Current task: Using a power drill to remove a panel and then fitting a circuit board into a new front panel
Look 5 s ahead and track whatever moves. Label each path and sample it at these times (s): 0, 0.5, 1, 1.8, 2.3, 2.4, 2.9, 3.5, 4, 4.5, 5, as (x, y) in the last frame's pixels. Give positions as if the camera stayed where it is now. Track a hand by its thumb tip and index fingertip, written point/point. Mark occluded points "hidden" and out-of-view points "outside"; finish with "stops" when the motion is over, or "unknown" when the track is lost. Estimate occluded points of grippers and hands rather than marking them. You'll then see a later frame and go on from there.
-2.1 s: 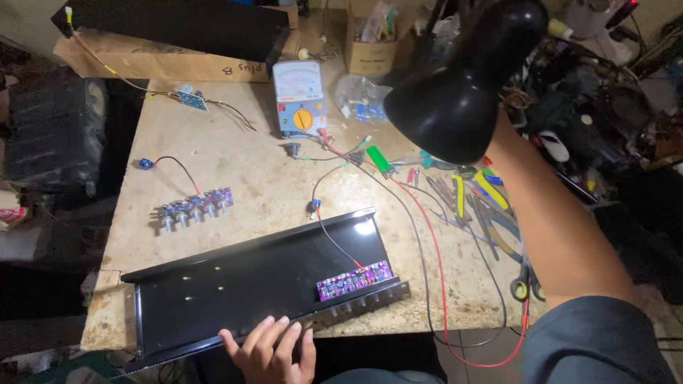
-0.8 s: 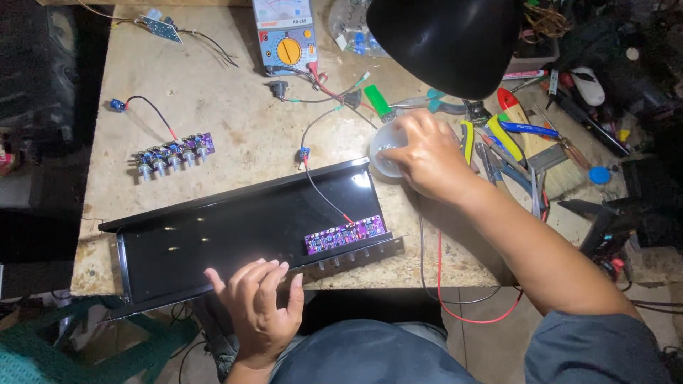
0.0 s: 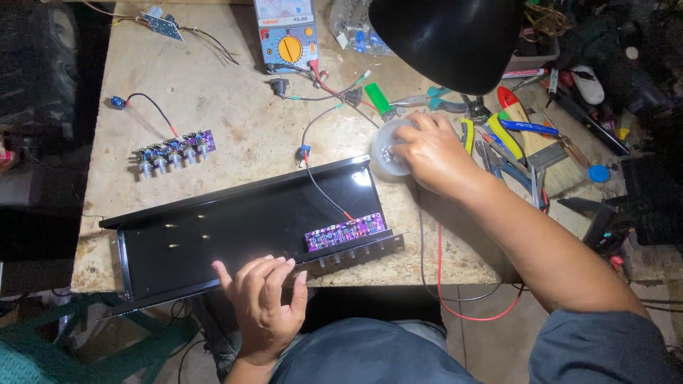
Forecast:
black metal chassis with blue front panel: (251, 233) (251, 233) (251, 233) (246, 232) (238, 246) (229, 243) (225, 190) (224, 193) (223, 192) (224, 190) (206, 189)
left hand: (301, 273)/(291, 266) (300, 274)/(292, 268) (302, 273)/(293, 265) (319, 266)/(316, 247) (302, 243)/(302, 238) (298, 227)/(299, 229) (277, 162)/(283, 171) (281, 163)/(297, 164) (281, 167)/(300, 162) (277, 166)/(298, 157) (273, 210)/(286, 154)
right hand: (400, 159)/(396, 154) (396, 159)/(402, 157) (412, 156)/(414, 157) (414, 203)/(415, 197) (417, 206)/(420, 203) (417, 201)/(420, 200) (408, 208)/(403, 203) (288, 188)/(296, 189) (274, 191)/(292, 187) (353, 177)/(344, 176) (438, 182)/(434, 174)

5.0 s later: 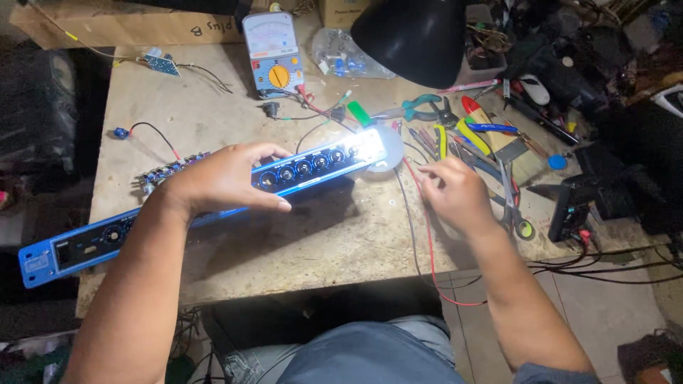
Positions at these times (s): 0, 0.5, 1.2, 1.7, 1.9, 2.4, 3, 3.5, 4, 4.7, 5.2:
black metal chassis with blue front panel: (216, 203) (213, 197) (205, 205) (207, 206) (209, 207) (209, 208) (201, 212) (195, 216) stops
left hand: (285, 206)/(290, 159) (280, 195)/(275, 153) (283, 200)/(276, 168) (280, 201)/(278, 170) (281, 201)/(278, 170) (281, 202)/(280, 171) (283, 208)/(274, 170) (284, 209)/(268, 166) (280, 210)/(262, 167) stops
right hand: (423, 178)/(419, 172) (379, 152)/(384, 154) (371, 155)/(372, 149) (387, 149)/(392, 153) (390, 150)/(395, 152) (376, 159)/(386, 158) (383, 155)/(377, 152) (285, 193)/(296, 184) (297, 191)/(304, 186) (301, 180)/(291, 171) (294, 185)/(289, 173)

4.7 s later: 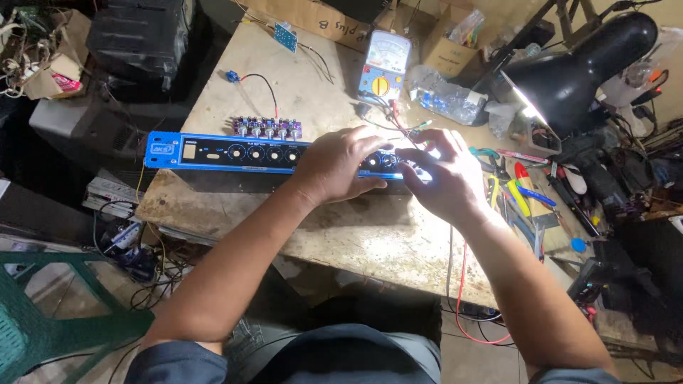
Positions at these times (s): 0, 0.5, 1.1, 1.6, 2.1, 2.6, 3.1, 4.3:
right hand: (403, 168)/(397, 157) (393, 170)/(395, 159) (394, 168)/(394, 164) (396, 168)/(396, 154) (399, 175)/(397, 161) (398, 188)/(397, 165) (398, 187)/(396, 160) (393, 193)/(393, 156)

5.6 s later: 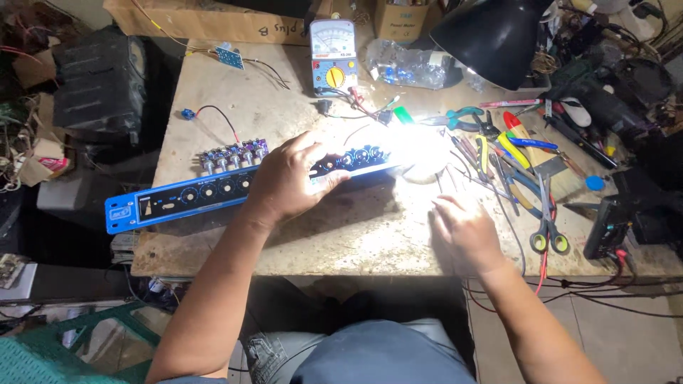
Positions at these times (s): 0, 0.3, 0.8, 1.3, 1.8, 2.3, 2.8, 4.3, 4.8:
black metal chassis with blue front panel: (267, 183) (279, 182) (280, 176) (275, 182) (270, 182) (273, 181) (278, 183) (281, 176) (282, 173)
left hand: (343, 176)/(337, 153) (347, 168)/(347, 160) (348, 160)/(350, 154) (352, 174)/(347, 157) (354, 176)/(346, 158) (354, 181)/(352, 151) (350, 181)/(353, 151) (206, 212)/(193, 176) (233, 199)/(230, 190)
right hand: (436, 216)/(433, 205) (437, 219)/(432, 201) (434, 206)/(442, 208) (384, 161)/(387, 166) (367, 158)/(370, 160) (429, 138)/(429, 132) (435, 148)/(436, 154) (421, 160)/(413, 152) (351, 183)/(350, 177)

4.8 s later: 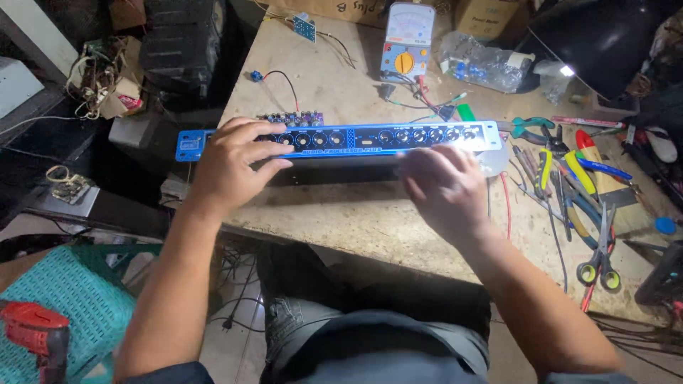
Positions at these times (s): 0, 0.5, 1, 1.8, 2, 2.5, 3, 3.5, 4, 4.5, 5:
black metal chassis with blue front panel: (339, 147) (336, 143) (337, 143) (363, 142) (364, 139) (364, 135) (343, 139) (331, 143) (324, 149) stops
left hand: (289, 162)/(288, 153) (316, 159)/(318, 150) (313, 163)/(324, 152) (389, 154)/(387, 128) (384, 152)/(385, 124) (411, 153)/(412, 122) (405, 154)/(412, 118) (406, 155)/(407, 122) (405, 160)/(407, 125) (405, 163)/(403, 129) (405, 164)/(402, 130)
right hand: (405, 170)/(406, 163) (364, 153)/(359, 149) (366, 155)/(356, 153) (527, 163)/(527, 154) (546, 153)/(539, 151) (484, 168)/(485, 169) (467, 161)/(479, 157) (494, 149)/(504, 148) (468, 137)/(464, 133) (432, 145)/(424, 144) (432, 148)/(429, 139)

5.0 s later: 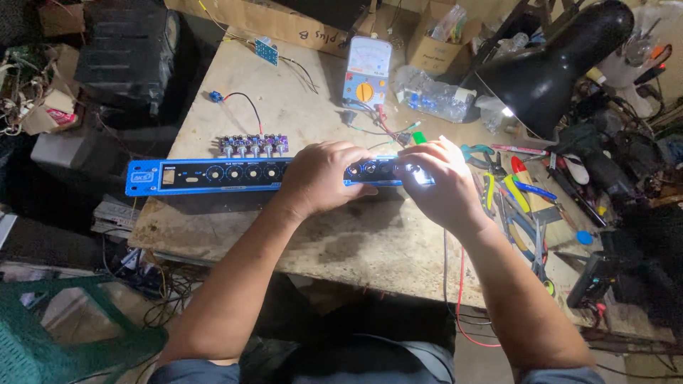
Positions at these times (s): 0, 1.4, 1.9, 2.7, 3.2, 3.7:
black metal chassis with blue front panel: (290, 176) (294, 176) (295, 176) (293, 177) (297, 181) (308, 176)
right hand: (398, 174)/(395, 166) (391, 196)/(390, 167) (389, 195)/(390, 161) (386, 176)/(389, 168) (453, 168)/(460, 161) (441, 182)/(433, 181)

